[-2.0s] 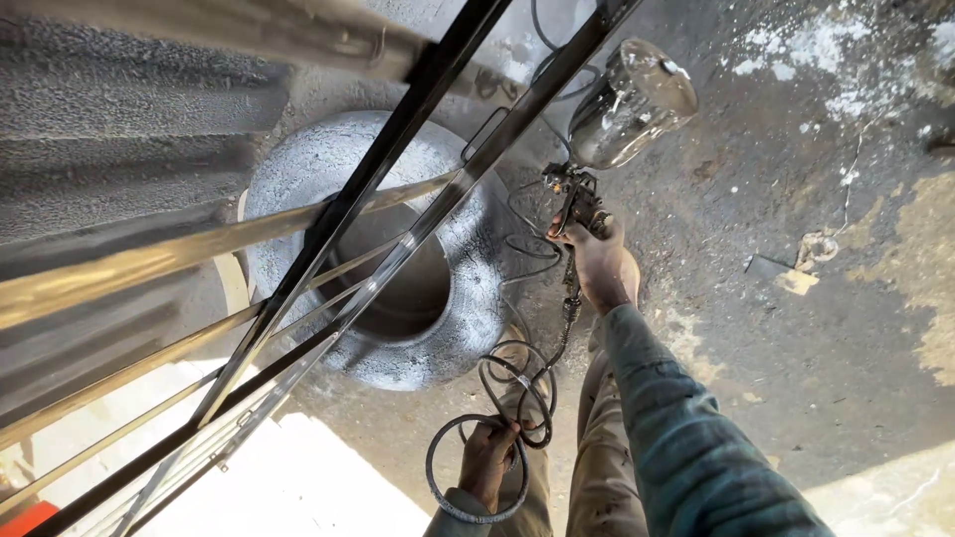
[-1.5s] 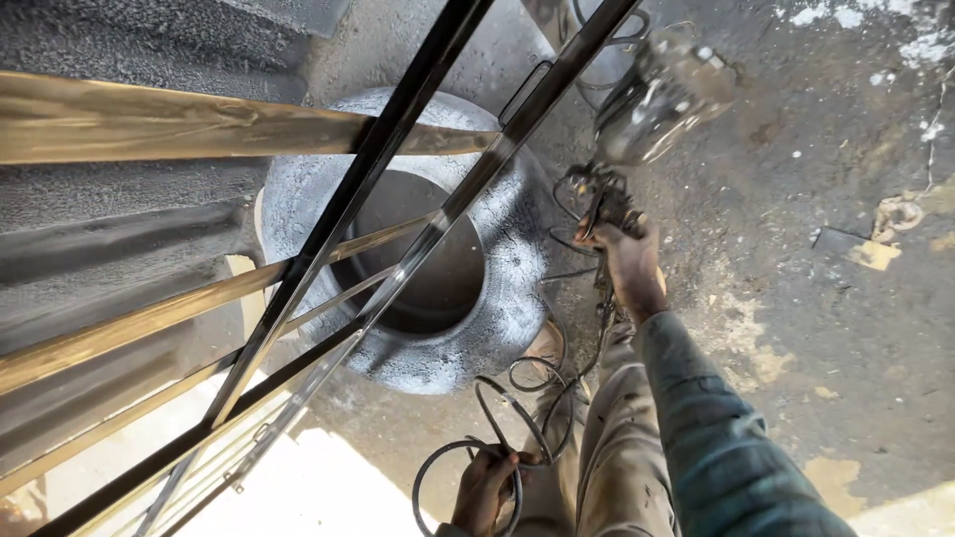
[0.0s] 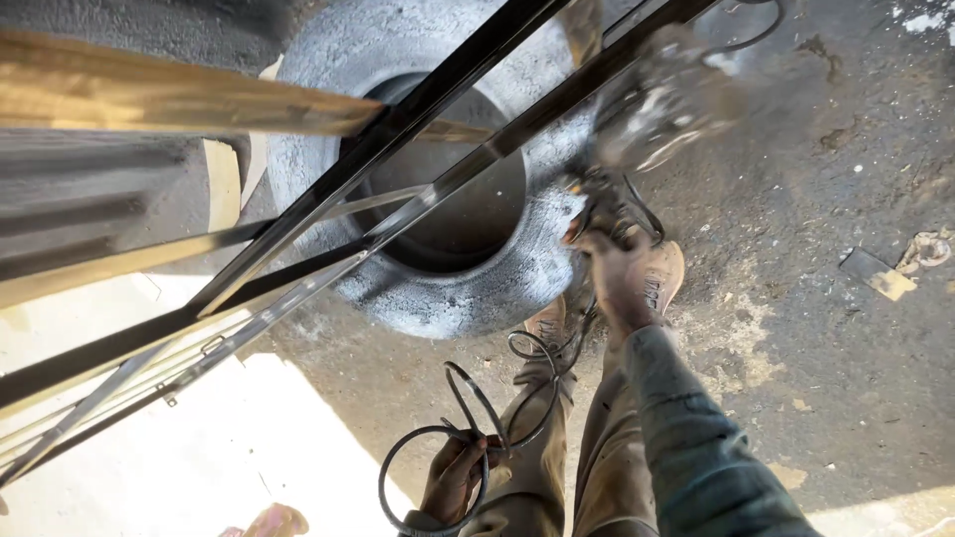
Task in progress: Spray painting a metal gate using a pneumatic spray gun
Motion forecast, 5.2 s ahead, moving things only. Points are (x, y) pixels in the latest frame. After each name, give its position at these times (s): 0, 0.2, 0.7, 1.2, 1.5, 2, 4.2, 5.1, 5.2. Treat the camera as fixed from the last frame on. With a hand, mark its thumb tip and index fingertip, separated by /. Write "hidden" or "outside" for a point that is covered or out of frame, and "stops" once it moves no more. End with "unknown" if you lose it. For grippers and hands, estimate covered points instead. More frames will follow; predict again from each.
metal spray gun with paint cup: (627, 161) (712, 110) (785, 90) (545, 196) (463, 250) (446, 257) (462, 281) (463, 329) (467, 300)
coiled black air hose: (469, 440) (462, 441) (460, 450) (415, 478) (378, 488) (373, 498) (375, 496) (368, 500) (368, 499)
left hand: (481, 441)/(485, 441) (475, 449)/(479, 449) (466, 464)/(471, 461) (416, 483)/(425, 482) (383, 497)/(394, 494) (375, 506)/(386, 502) outside (380, 507)/(389, 499) (381, 505)/(392, 497)
right hand: (584, 238)/(608, 223) (644, 180)/(654, 167) (696, 163)/(703, 138) (507, 266)/(504, 256) (436, 312)/(433, 302) (422, 309)/(416, 299) (420, 339)/(419, 322) (417, 386)/(415, 367) (427, 355)/(440, 335)

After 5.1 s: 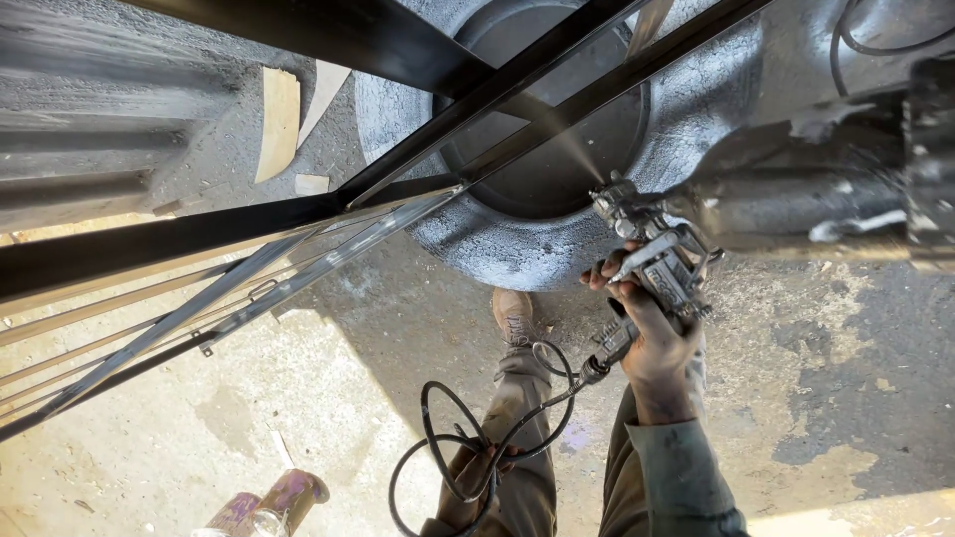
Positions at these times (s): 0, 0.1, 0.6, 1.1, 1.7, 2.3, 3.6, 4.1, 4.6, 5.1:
metal spray gun with paint cup: (709, 212) (687, 190) (673, 156) (853, 161) (791, 113) outside (622, 162) outside outside outside
coiled black air hose: (475, 445) (476, 443) (486, 444) (487, 431) (507, 418) (508, 432) (536, 423) (566, 405) (592, 387) (578, 386)
left hand: (490, 451)/(498, 444) (493, 449)/(501, 442) (499, 453)/(502, 451) (509, 442)/(517, 430) (519, 435)/(526, 432) (521, 439)/(529, 428) (545, 439)/(545, 434) (583, 422)/(589, 422) (609, 403)/(610, 402) (594, 401)/(592, 401)
right hand: (624, 287)/(630, 262) (618, 260)/(640, 236) (621, 232)/(614, 214) (726, 245)/(744, 195) (710, 186)/(711, 167) (837, 208)/(855, 168) (665, 207)/(667, 173) (933, 157)/(912, 185) (869, 123)/(885, 97) (858, 146)/(884, 128)

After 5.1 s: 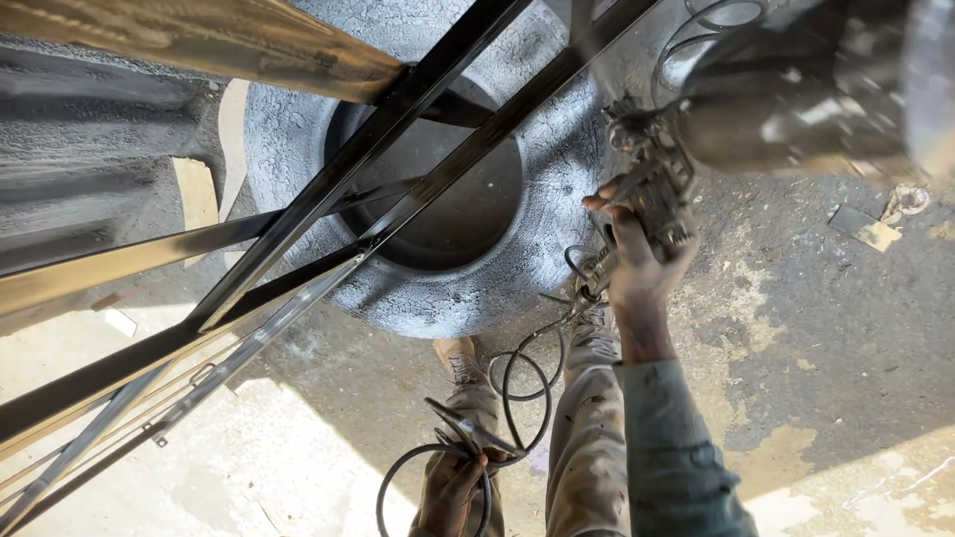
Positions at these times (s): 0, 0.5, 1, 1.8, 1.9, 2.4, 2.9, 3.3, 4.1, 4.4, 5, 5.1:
metal spray gun with paint cup: (707, 137) (787, 87) (790, 29) (709, 78) (711, 68) outside hidden hidden hidden hidden hidden hidden
coiled black air hose: (469, 445) (474, 440) (516, 429) (503, 438) (494, 441) (476, 493) outside outside outside outside outside outside
left hand: (482, 458)/(484, 456) (494, 452)/(506, 447) (538, 442)/(538, 436) (521, 453)/(521, 449) (513, 457)/(516, 452) (503, 502)/(501, 489) outside outside outside outside outside outside
right hand: (621, 221)/(634, 206) (694, 177)/(688, 159) (719, 143)/(707, 118) (635, 165)/(630, 155) (640, 166)/(648, 142) (868, 271)/(851, 233) unknown

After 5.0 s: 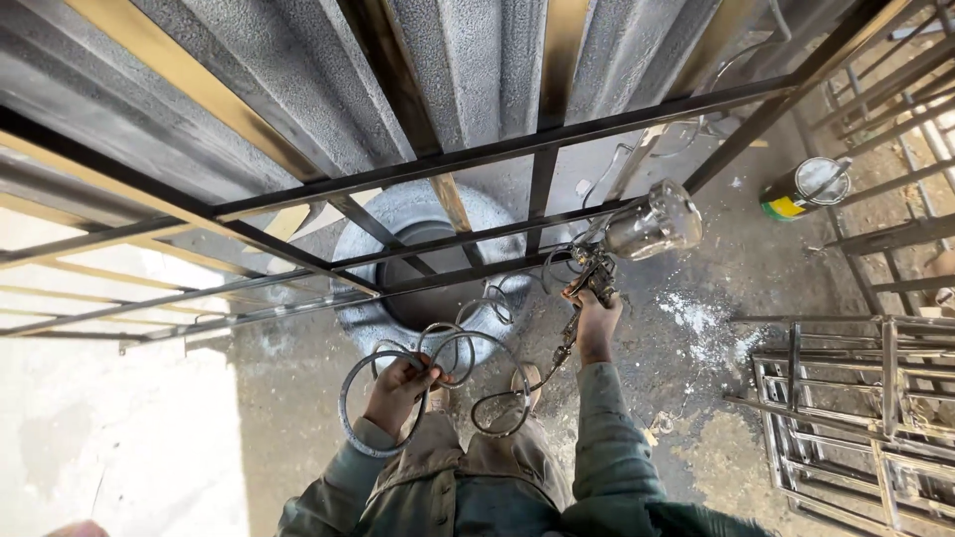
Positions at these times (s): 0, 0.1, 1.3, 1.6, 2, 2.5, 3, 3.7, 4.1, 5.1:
metal spray gun with paint cup: (619, 245) (623, 239) (557, 256) (524, 276) (499, 287) (498, 295) (482, 294) (396, 296) (373, 295) (492, 253)
coiled black air hose: (412, 376) (418, 379) (345, 391) (330, 388) (317, 387) (300, 393) (296, 395) (298, 401) (307, 393) (353, 366)
left hand: (435, 373)/(433, 369) (446, 369)/(439, 361) (373, 370)/(365, 366) (349, 373)/(340, 367) (332, 374)/(325, 363) (316, 380)/(308, 371) (314, 381)/(306, 372) (318, 392)/(308, 379) (325, 384)/(315, 370) (372, 350)/(364, 341)
right hand: (579, 289)/(577, 282) (583, 288)/(588, 283) (511, 315)/(514, 303) (487, 322)/(483, 319) (457, 349)/(459, 343) (449, 333)/(455, 319) (430, 332)/(453, 316) (424, 341)/(427, 318) (415, 326)/(416, 297) (469, 323)/(461, 309)

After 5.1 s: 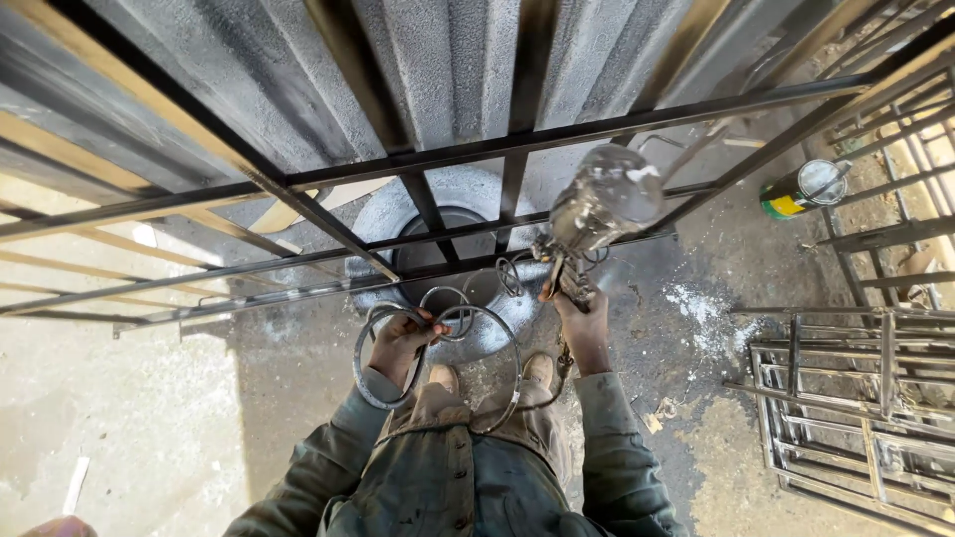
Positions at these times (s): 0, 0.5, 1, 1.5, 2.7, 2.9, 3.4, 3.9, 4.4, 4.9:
metal spray gun with paint cup: (585, 227) (782, 250) (660, 226) (703, 257) (734, 241) (712, 232) (820, 203) (842, 187) outside outside
coiled black air hose: (427, 340) (514, 314) (581, 323) (578, 321) (585, 320) (610, 315) (627, 317) (631, 323) (687, 351) (730, 409)
left hand: (447, 325)/(435, 316) (538, 306)/(522, 296) (601, 310)/(584, 299) (615, 301)/(597, 294) (615, 305)/(601, 295) (628, 302)/(610, 291) (642, 307)/(627, 297) (648, 314)/(633, 306) (698, 330)/(681, 330) (731, 396)/(732, 395)
right hand: (556, 297)/(550, 283) (699, 283)/(725, 260) (675, 270)/(683, 250) (733, 260)/(747, 230) (761, 248)/(771, 222) (741, 253)/(748, 230) (781, 255)/(785, 237) (793, 243)/(806, 225) outside outside

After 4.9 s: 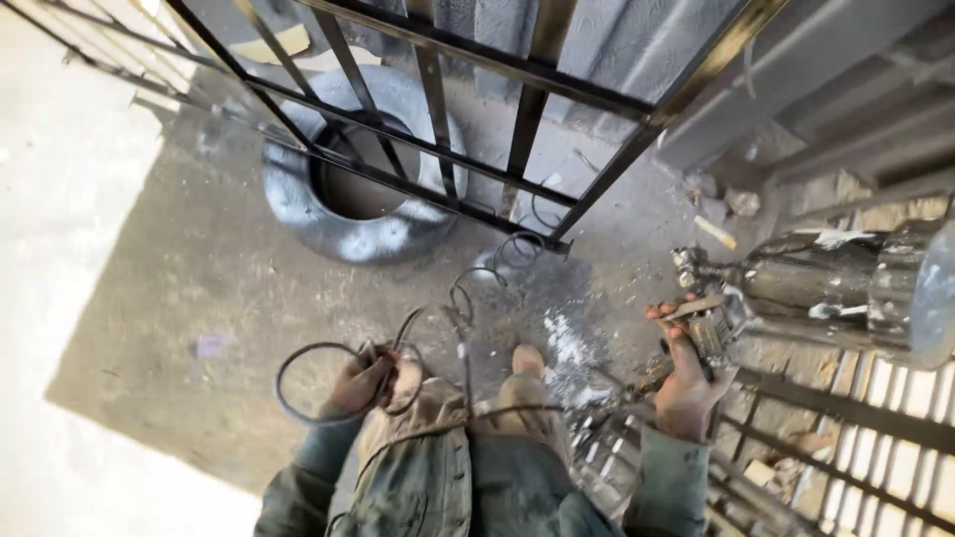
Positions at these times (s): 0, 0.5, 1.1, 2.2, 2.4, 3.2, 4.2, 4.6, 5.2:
metal spray gun with paint cup: (768, 298) (779, 269) (625, 247) (536, 251) (525, 251) (526, 266) (456, 256) (461, 236) (438, 234)
coiled black air hose: (382, 367) (477, 404) (442, 420) (419, 364) (416, 363) (404, 366) (403, 365) (399, 361) (395, 357)
left hand: (393, 359)/(396, 359) (495, 396)/(489, 399) (446, 416)/(441, 414) (428, 364)/(427, 368) (423, 364)/(420, 366) (412, 364)/(412, 365) (409, 365)/(404, 364) (403, 363)/(401, 362) (400, 358)/(400, 359)
right hand: (671, 328)/(691, 303) (713, 332)/(712, 313) (582, 299)/(576, 287) (508, 272)/(524, 263) (501, 273)/(506, 266) (495, 279)/(496, 274) (470, 279)/(475, 265) (468, 272)/(472, 256) (458, 249)/(469, 237)

